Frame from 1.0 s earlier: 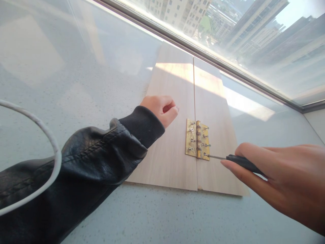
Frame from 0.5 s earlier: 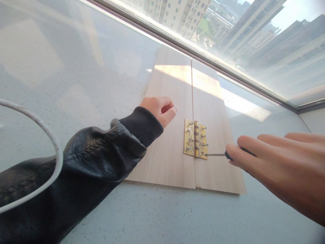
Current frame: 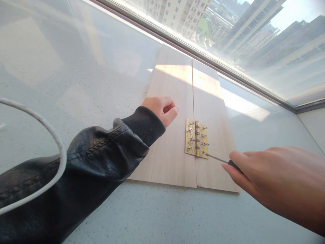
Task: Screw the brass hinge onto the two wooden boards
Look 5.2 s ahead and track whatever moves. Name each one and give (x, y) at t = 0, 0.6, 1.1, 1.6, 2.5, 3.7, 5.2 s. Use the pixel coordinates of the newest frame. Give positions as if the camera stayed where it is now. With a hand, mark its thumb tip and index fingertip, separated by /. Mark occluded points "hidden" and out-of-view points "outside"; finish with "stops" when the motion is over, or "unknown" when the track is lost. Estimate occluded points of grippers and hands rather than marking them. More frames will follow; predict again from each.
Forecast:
black-handled screwdriver: (232, 164) (221, 159) (228, 160) (219, 159) hidden (209, 155) (212, 156)
right hand: (230, 169)/(247, 181) (232, 164)/(241, 179) (243, 168)/(230, 173) (225, 173)/(245, 188) (230, 160)/(224, 171) (225, 165)/(227, 176) (220, 156)/(220, 162)

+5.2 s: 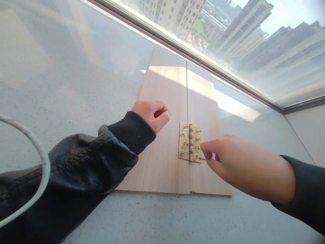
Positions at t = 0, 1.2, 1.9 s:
black-handled screwdriver: (205, 159) (227, 137) (228, 137)
left hand: (168, 113)/(164, 120) (165, 123)/(161, 105) (158, 123)/(154, 105)
right hand: (213, 160)/(212, 166) (214, 133)/(218, 133) (216, 134)/(217, 138)

